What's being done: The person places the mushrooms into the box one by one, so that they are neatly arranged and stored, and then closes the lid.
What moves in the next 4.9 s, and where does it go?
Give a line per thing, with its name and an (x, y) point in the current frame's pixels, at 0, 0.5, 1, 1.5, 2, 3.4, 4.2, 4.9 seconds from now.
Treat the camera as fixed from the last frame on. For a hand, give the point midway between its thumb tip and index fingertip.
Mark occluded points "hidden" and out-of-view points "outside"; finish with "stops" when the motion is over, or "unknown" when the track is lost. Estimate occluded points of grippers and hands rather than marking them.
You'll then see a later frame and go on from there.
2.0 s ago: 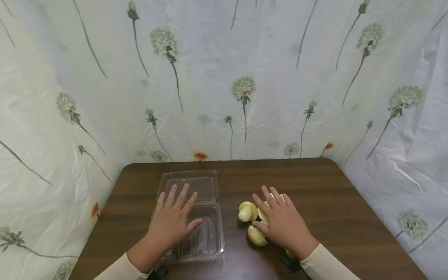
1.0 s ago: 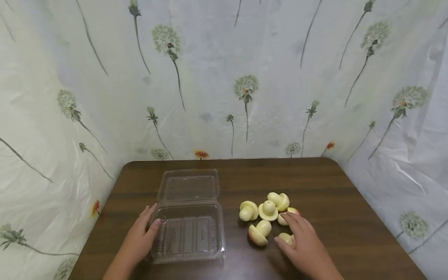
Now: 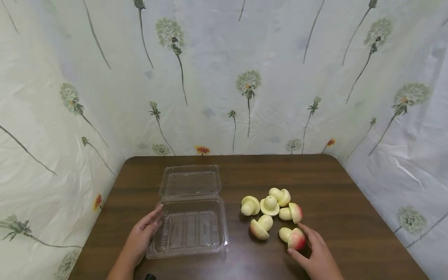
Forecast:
red-capped toy mushroom: (293, 237) (294, 237) (292, 240) (285, 240) (275, 236) (232, 228) (211, 226) (195, 224)
right hand: (298, 232) (298, 232) (297, 236) (291, 238) (282, 235) (240, 228) (219, 226) (203, 225)

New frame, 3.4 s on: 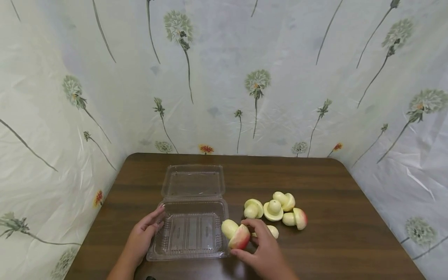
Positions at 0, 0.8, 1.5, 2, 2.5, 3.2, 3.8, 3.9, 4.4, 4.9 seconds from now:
red-capped toy mushroom: (237, 234) (215, 231) (198, 229) (187, 230) (181, 233) (175, 236) (173, 238) stops
right hand: (244, 233) (222, 229) (206, 228) (196, 228) (190, 231) (184, 232) (181, 238) (181, 238) (180, 239) (182, 235)

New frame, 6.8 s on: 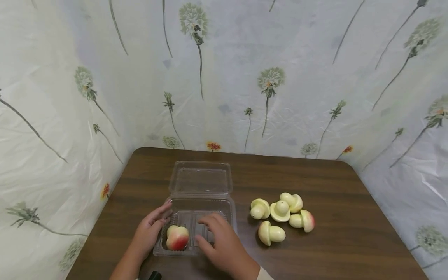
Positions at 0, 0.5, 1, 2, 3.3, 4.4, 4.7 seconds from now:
red-capped toy mushroom: (271, 233) (271, 233) (271, 233) (271, 232) (249, 226) (211, 230) (207, 230)
right hand: (207, 226) (232, 222) (259, 218) (274, 225) (256, 221) (219, 226) (215, 226)

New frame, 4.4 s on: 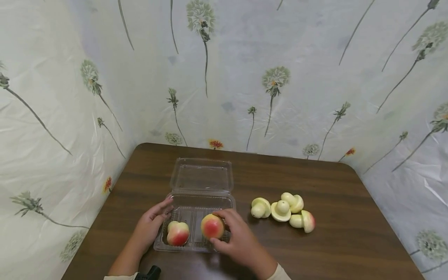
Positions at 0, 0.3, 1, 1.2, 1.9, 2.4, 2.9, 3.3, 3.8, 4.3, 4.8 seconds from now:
red-capped toy mushroom: (213, 227) (208, 227) (204, 229) (203, 229) (201, 230) (202, 232) (201, 234) stops
right hand: (220, 224) (217, 224) (211, 226) (211, 226) (210, 227) (210, 228) (211, 228) (209, 225) (208, 227) (208, 228) (223, 212)

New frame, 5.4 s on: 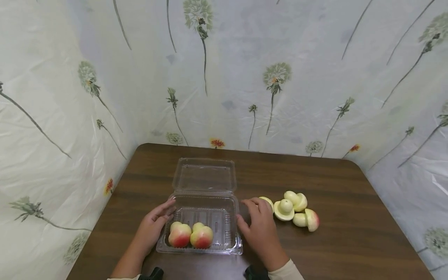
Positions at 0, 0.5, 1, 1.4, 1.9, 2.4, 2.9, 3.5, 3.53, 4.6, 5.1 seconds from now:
red-capped toy mushroom: (265, 205) (265, 205) (262, 207) (260, 208) (257, 209) (255, 209) (253, 210) (251, 207) (251, 207) (243, 210) (238, 213)
right hand: (249, 206) (261, 205) (265, 206) (265, 204) (264, 203) (262, 205) (259, 206) (258, 205) (258, 205) (250, 207) (244, 211)

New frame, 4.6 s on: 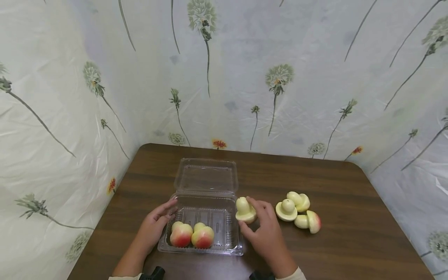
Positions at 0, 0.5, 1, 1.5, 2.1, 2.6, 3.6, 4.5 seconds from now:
red-capped toy mushroom: (245, 211) (239, 214) (234, 218) (228, 225) (225, 230) (224, 231) (222, 235) (223, 236)
right hand: (252, 208) (245, 211) (239, 215) (234, 221) (230, 225) (228, 227) (227, 231) (234, 222)

